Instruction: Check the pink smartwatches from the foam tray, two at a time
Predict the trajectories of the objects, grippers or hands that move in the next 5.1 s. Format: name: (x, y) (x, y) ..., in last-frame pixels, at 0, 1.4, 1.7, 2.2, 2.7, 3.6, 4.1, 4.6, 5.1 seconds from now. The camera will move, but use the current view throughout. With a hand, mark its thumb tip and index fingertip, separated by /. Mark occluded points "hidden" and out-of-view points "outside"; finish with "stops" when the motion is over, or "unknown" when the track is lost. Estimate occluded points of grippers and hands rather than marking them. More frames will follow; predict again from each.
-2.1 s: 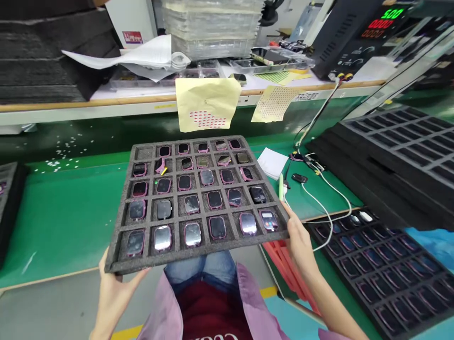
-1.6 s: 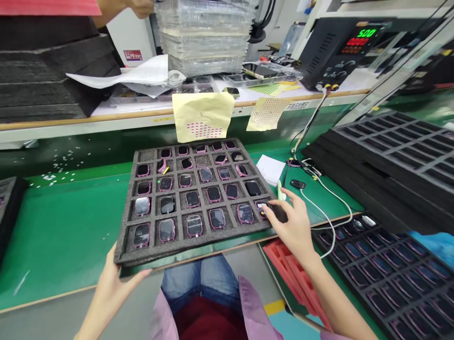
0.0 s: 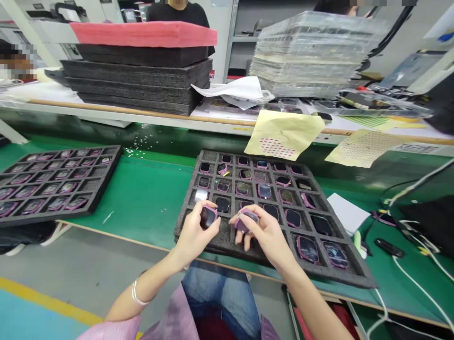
pink smartwatch: (208, 216) (223, 223) (223, 223) (221, 222) (221, 221) (224, 218) (226, 222) (221, 227) (221, 228)
pink smartwatch: (247, 221) (251, 225) (251, 225) (249, 225) (250, 226) (252, 226) (253, 228) stops
left hand: (219, 220)/(215, 208) (229, 231)/(227, 216) (227, 233)/(229, 217) (226, 232)/(227, 216) (226, 231)/(227, 218) (222, 224)/(225, 207) (226, 230)/(229, 214) (227, 238)/(226, 227) (227, 238)/(228, 226)
right hand: (240, 212)/(238, 213) (255, 226)/(244, 211) (254, 226)/(243, 213) (253, 229)/(242, 215) (255, 228)/(243, 215) (251, 230)/(246, 209) (253, 230)/(246, 211) (253, 235)/(247, 218) (253, 236)/(244, 218)

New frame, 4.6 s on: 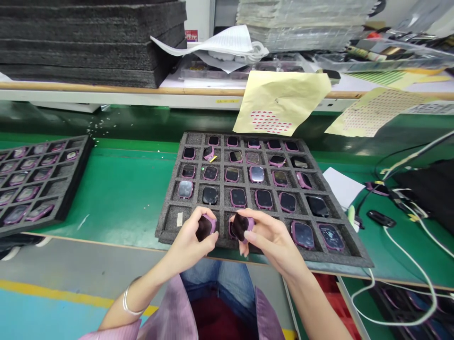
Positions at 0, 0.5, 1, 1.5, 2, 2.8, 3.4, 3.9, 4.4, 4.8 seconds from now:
pink smartwatch: (206, 227) (206, 228) (208, 227) (205, 230) (204, 228) (216, 222) (216, 224) (216, 225) (205, 224) (191, 220)
pink smartwatch: (241, 227) (241, 228) (242, 229) (243, 229) (244, 229) (245, 224) (245, 225) (245, 227) (242, 226) (212, 221)
left hand: (215, 234)/(214, 222) (216, 234)/(216, 221) (217, 233)/(219, 214) (214, 236)/(215, 224) (215, 233)/(213, 221) (229, 229)/(221, 200) (218, 226)/(223, 206) (219, 227)/(223, 208) (210, 221)/(214, 204) (203, 236)/(194, 193)
right hand: (244, 232)/(237, 212) (244, 233)/(233, 211) (243, 234)/(233, 210) (243, 233)/(235, 212) (245, 236)/(235, 214) (249, 227)/(237, 204) (245, 227)/(238, 203) (247, 223)/(239, 206) (244, 227)/(237, 206) (209, 231)/(203, 207)

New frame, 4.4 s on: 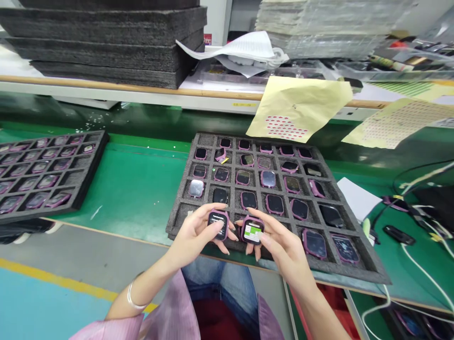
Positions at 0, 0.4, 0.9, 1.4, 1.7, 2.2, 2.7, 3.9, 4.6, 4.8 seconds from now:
pink smartwatch: (218, 225) (204, 219) (209, 218) (216, 220) (214, 224) (214, 225) (213, 224) (211, 223) (221, 222) (222, 223)
pink smartwatch: (253, 230) (222, 222) stops
pink smartwatch: hidden hidden (243, 226) (257, 217) (257, 221) (257, 226) (258, 227) (259, 227) (256, 225) (255, 225)
left hand: (224, 222)/(227, 206) (216, 236)/(208, 193) (222, 227)/(218, 201) (229, 224)/(224, 209) (227, 228)/(222, 213) (224, 229)/(221, 215) (222, 230)/(223, 215) (221, 228)/(221, 214) (220, 226)/(227, 205) (221, 227)/(229, 206)
right hand: (257, 231)/(250, 209) (219, 232)/(214, 208) (243, 231)/(244, 216) (258, 216)/(250, 201) (264, 223)/(255, 207) (264, 228)/(252, 209) (264, 229)/(252, 211) (266, 230)/(257, 213) (257, 226)/(253, 200) (258, 226)/(254, 200)

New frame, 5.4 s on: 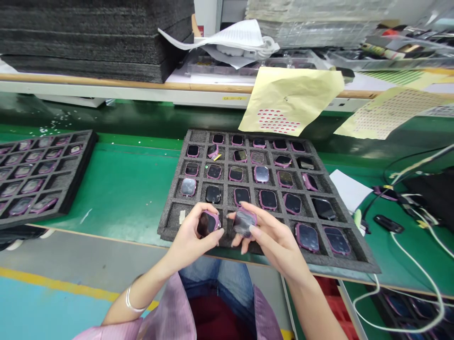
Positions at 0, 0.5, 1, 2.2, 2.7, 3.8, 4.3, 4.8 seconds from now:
right hand: (250, 228)/(241, 203) (248, 231)/(238, 206) (246, 235)/(237, 212) (247, 232)/(238, 211) (253, 228)/(244, 202) (250, 227)/(243, 200) (248, 233)/(240, 207) (248, 235)/(239, 211)

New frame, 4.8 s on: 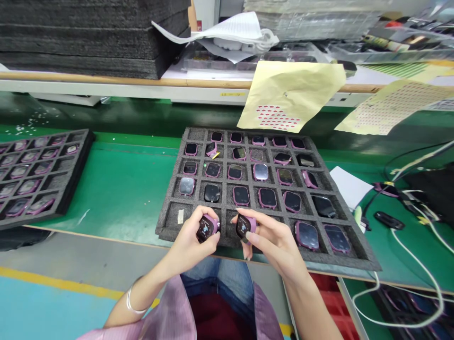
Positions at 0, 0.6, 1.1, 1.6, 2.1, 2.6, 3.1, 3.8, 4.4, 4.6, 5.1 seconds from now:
pink smartwatch: (207, 228) (206, 227) (206, 227) (205, 225) (206, 226) (215, 225) (216, 226) (214, 226) (212, 225) (211, 223) (225, 217)
pink smartwatch: (245, 227) (246, 228) (246, 228) (251, 229) (248, 229) (247, 225) (246, 226) (245, 228) (235, 222) (237, 223) (239, 227)
left hand: (216, 233)/(215, 221) (217, 233)/(213, 220) (214, 234)/(212, 222) (214, 230)/(211, 220) (217, 230)/(213, 218) (216, 227)/(224, 209) (217, 229)/(224, 212) (219, 224)/(222, 212) (220, 229)/(220, 209) (221, 232)/(220, 209) (242, 223)/(235, 201)
right hand: (247, 234)/(238, 210) (246, 235)/(236, 210) (246, 235)/(239, 211) (251, 235)/(244, 211) (250, 233)/(242, 208) (247, 229)/(243, 202) (247, 228)/(240, 202) (256, 218)/(238, 205) (230, 231)/(230, 204) (247, 227)/(245, 205) (273, 234)/(273, 235)

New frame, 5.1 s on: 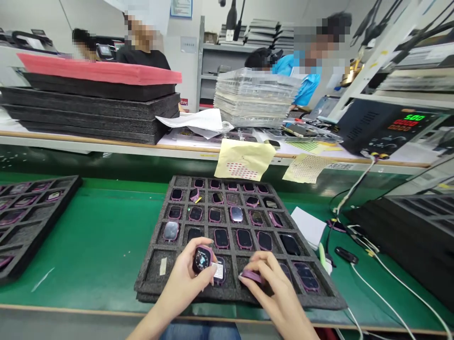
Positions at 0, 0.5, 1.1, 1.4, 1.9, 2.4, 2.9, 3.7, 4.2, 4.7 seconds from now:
pink smartwatch: (203, 259) (200, 266) (200, 270) (196, 273) (196, 271) (196, 271) (196, 273) (209, 264) (211, 268) (201, 273)
pink smartwatch: (253, 277) (237, 252) (240, 263) (238, 265) (237, 266) (238, 267) (243, 268) (236, 264) (238, 267) (235, 269)
left hand: (217, 264)/(211, 242) (212, 274)/(208, 248) (212, 274)/(208, 253) (206, 275)/(205, 262) (205, 275)/(203, 263) (204, 277)/(202, 266) (209, 273)/(202, 267) (211, 267)/(215, 245) (214, 271)/(217, 250) (211, 283)/(209, 268)
right hand: (245, 273)/(246, 275) (238, 253)/(231, 230) (242, 265)/(230, 241) (241, 266)/(229, 244) (239, 269)/(228, 246) (240, 271)/(227, 248) (247, 274)/(232, 248) (238, 263)/(231, 236) (237, 265)/(232, 239) (237, 274)/(231, 255)

